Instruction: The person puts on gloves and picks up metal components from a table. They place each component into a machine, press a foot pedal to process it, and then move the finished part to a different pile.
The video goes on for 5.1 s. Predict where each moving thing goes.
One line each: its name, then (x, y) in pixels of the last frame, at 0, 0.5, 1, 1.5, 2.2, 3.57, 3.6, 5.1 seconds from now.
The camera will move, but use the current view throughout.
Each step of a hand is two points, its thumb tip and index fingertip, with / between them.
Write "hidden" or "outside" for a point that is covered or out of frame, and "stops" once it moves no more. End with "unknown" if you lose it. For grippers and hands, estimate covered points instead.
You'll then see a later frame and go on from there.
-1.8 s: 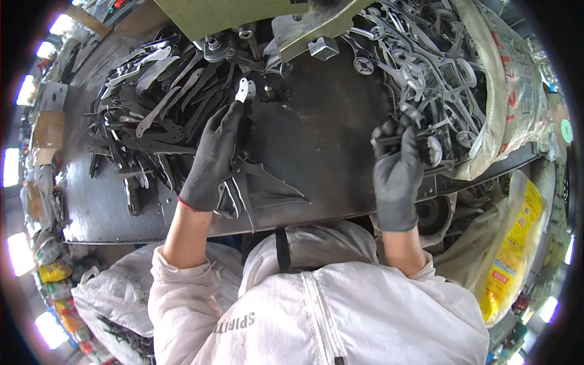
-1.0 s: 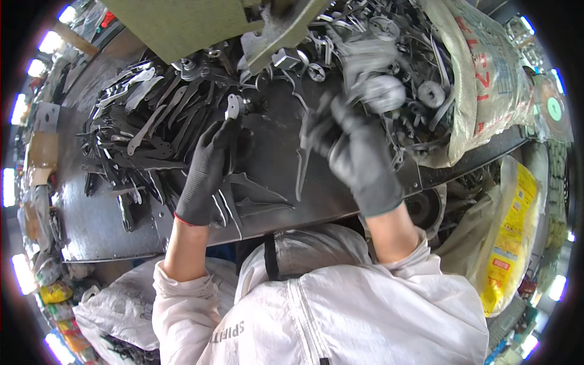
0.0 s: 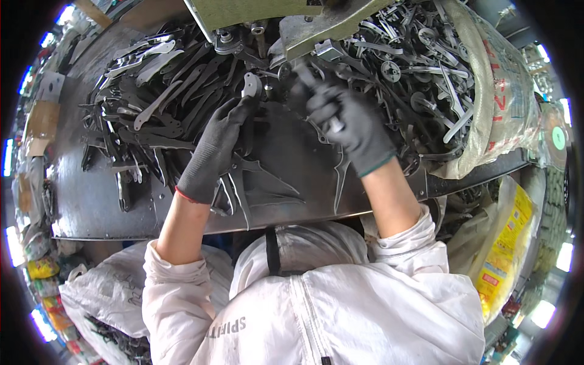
flat metal lever handle: (248, 100) (254, 93) (255, 92) (250, 99) (273, 113) hidden hidden hidden
metal plier body with disc: (315, 91) (289, 74) (281, 76) (273, 83) (279, 86) hidden hidden hidden
metal plier body with disc: (340, 166) (340, 166) (340, 166) (340, 166) (340, 166) (285, 75) (283, 74) (292, 91)
flat metal lever handle: hidden hidden hidden hidden (127, 119) (255, 90) (254, 90) (258, 110)
left hand: (249, 101)/(259, 104) (256, 91)/(265, 93) (260, 84)/(269, 94) (248, 89)/(250, 96) (134, 105)/(131, 106) (255, 86)/(262, 91) (254, 83)/(261, 87) (167, 85)/(158, 82)
right hand: (324, 86)/(311, 80) (289, 84)/(286, 77) (279, 84)/(277, 78) (283, 97)/(282, 87) (281, 100)/(282, 93) (283, 84)/(280, 79) (281, 83)/(279, 77) (286, 100)/(284, 93)

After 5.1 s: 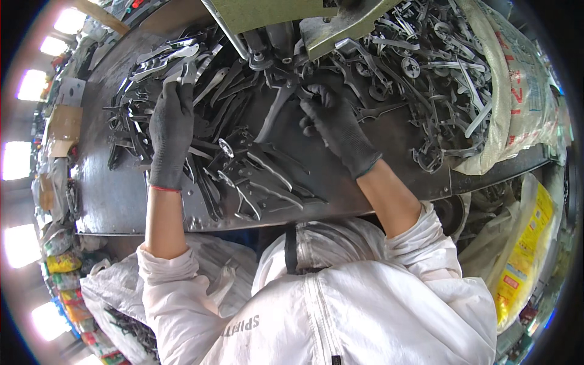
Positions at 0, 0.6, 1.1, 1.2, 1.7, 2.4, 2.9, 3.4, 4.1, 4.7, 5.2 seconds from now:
metal plier body with disc: (306, 91) (266, 132) hidden hidden hidden hidden hidden hidden hidden hidden hidden
flat metal lever handle: (275, 111) (253, 149) hidden hidden hidden hidden hidden hidden hidden hidden hidden
flat metal lever handle: (187, 80) (192, 101) (277, 109) (287, 102) (244, 104) (271, 97) (271, 101) (265, 111) hidden hidden hidden
metal plier body with disc: hidden hidden (305, 96) (308, 95) (370, 94) (305, 75) (296, 87) (289, 87) hidden hidden hidden
flat metal lever handle: hidden hidden hidden hidden hidden hidden hidden (173, 82) (300, 98) (263, 98) (266, 96)
metal plier body with disc: hidden hidden hidden hidden hidden hidden hidden hidden hidden (320, 66) (296, 74)
left hand: (186, 91)/(177, 89) (196, 97)/(188, 93) (277, 103)/(279, 101) (289, 103)/(289, 105) (252, 102)/(253, 102) (272, 95)/(280, 93) (261, 93)/(263, 90) (192, 91)/(189, 83) (294, 124)/(288, 108) (263, 96)/(273, 102) (267, 86)/(278, 91)
right hand: (300, 100)/(299, 94) (374, 111)/(365, 95) (296, 125)/(303, 94) (296, 126)/(309, 97) (368, 104)/(373, 79) (309, 77)/(305, 72) (299, 94)/(296, 84) (294, 98)/(294, 90) (305, 97)/(299, 89) (322, 67)/(318, 62) (296, 79)/(293, 74)

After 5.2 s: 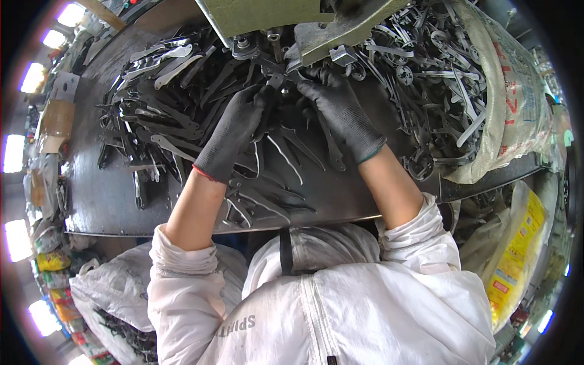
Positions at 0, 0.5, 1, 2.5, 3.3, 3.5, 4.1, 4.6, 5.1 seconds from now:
flat metal lever handle: (268, 99) (278, 96) (292, 111) (274, 115) (295, 123) (293, 122) hidden hidden hidden
metal plier body with disc: (301, 78) (319, 73) (319, 99) (302, 92) (305, 99) (303, 96) hidden hidden hidden
flat metal lever handle: hidden hidden hidden hidden (153, 150) (150, 134) (256, 116) (267, 99) (277, 119)
metal plier body with disc: hidden hidden hidden hidden hidden hidden (342, 75) (301, 87) (297, 99)
left hand: (270, 88)/(281, 94) (272, 103)/(270, 96) (287, 123)/(295, 113) (214, 95)/(216, 89) (167, 139)/(149, 131) (149, 124)/(139, 124) (266, 108)/(264, 109) (273, 88)/(279, 94) (208, 114)/(205, 110)
right hand: (301, 83)/(297, 77) (314, 75)/(324, 69) (305, 108)/(315, 108) (299, 96)/(297, 94) (301, 104)/(299, 102) (301, 103)/(299, 103) (330, 87)/(332, 75) (300, 92)/(296, 83) (297, 108)/(298, 97)

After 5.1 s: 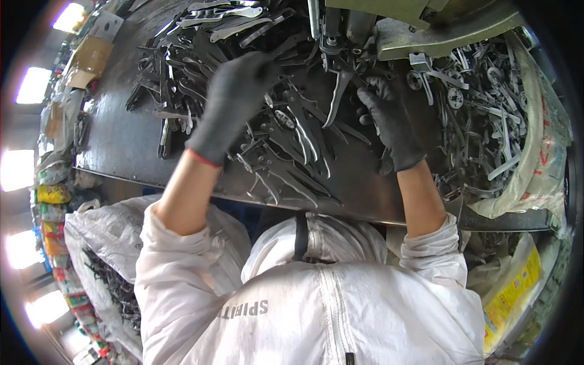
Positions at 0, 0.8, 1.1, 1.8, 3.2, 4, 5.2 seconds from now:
flat metal lever handle: (337, 98) (339, 104) (350, 103) hidden hidden hidden hidden
flat metal lever handle: hidden (204, 67) (288, 63) (346, 78) (348, 99) (349, 118) hidden
metal plier body with disc: hidden hidden hidden (463, 91) (367, 80) (358, 98) hidden
bunch of assembled metal pliers: hidden hidden hidden hidden (289, 150) (289, 150) (328, 151)
left hand: (275, 72)/(270, 67) (202, 65)/(200, 60) (282, 74)/(280, 53) (346, 89)/(333, 89) (305, 76)/(308, 77) (270, 220)/(278, 211) (281, 209)/(269, 174)
right hand: (360, 92)/(361, 83) (364, 94)/(363, 87) (370, 95)/(367, 90) (462, 79)/(464, 79) (368, 86)/(365, 81) (360, 105)/(356, 100) (312, 215)/(314, 185)

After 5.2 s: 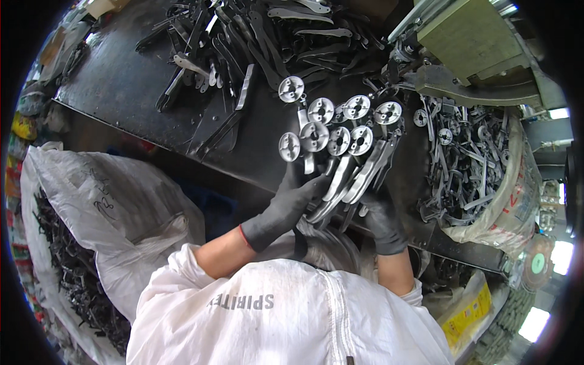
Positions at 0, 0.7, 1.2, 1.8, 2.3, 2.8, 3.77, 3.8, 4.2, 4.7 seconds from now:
flat metal lever handle: hidden hidden (407, 145) (393, 133) (393, 133) (393, 133) (393, 133) (393, 133) (393, 133) (385, 125)
flat metal lever handle: hidden hidden (266, 90) (424, 105) (415, 86) (427, 89) (422, 91) (422, 92) (420, 105) (423, 116)
metal plier body with disc: hidden hidden hidden hidden (485, 125) (488, 122) (463, 101) (463, 102) (459, 106) (459, 107)
left hand: (325, 181)/(308, 147) (123, 178)/(119, 157) (262, 96)/(261, 88) (400, 119)/(403, 113) (398, 89)/(386, 101) (404, 84)/(398, 93) (401, 87)/(398, 96) (401, 88)/(399, 97) (385, 113)/(387, 108) (369, 127)/(376, 115)
right hand: (358, 192)/(354, 168) (62, 170)/(61, 118) (410, 158)/(423, 143) (480, 145)/(479, 144) (452, 135)/(455, 134) (437, 112)/(433, 107) (414, 96)/(410, 95) (413, 97)/(409, 95) (409, 102)/(407, 100) (411, 108)/(405, 107)

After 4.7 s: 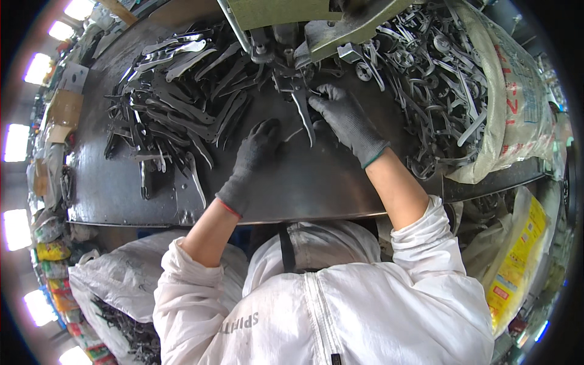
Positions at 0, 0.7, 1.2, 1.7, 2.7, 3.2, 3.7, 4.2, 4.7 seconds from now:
flat metal lever handle: (297, 133) (283, 125) (278, 93) (285, 92) (303, 116) (271, 166) stops
flat metal lever handle: (305, 115) (307, 168) stops
metal plier body with disc: (310, 89) (302, 122) (296, 146) stops
metal plier body with disc: hidden (379, 63) (337, 73) (311, 84) (314, 93) (270, 151) stops
flat metal lever handle: hidden hidden hidden hidden (220, 102) (293, 103) (270, 103) (283, 89) (285, 108)
left hand: (282, 147)/(282, 130) (283, 125)/(288, 126) (275, 99)/(284, 105) (286, 90)/(294, 95) (217, 111)/(225, 102) (300, 124)/(303, 107) (275, 108)/(280, 114) (283, 88)/(290, 90) (243, 104)/(238, 96)
right hand: (312, 98)/(310, 98) (374, 63)/(382, 59) (353, 84)/(346, 77) (309, 91)/(306, 83) (311, 102)/(311, 96) (333, 69)/(329, 63) (375, 44)/(371, 38) (306, 81)/(300, 76) (306, 89)/(305, 88)

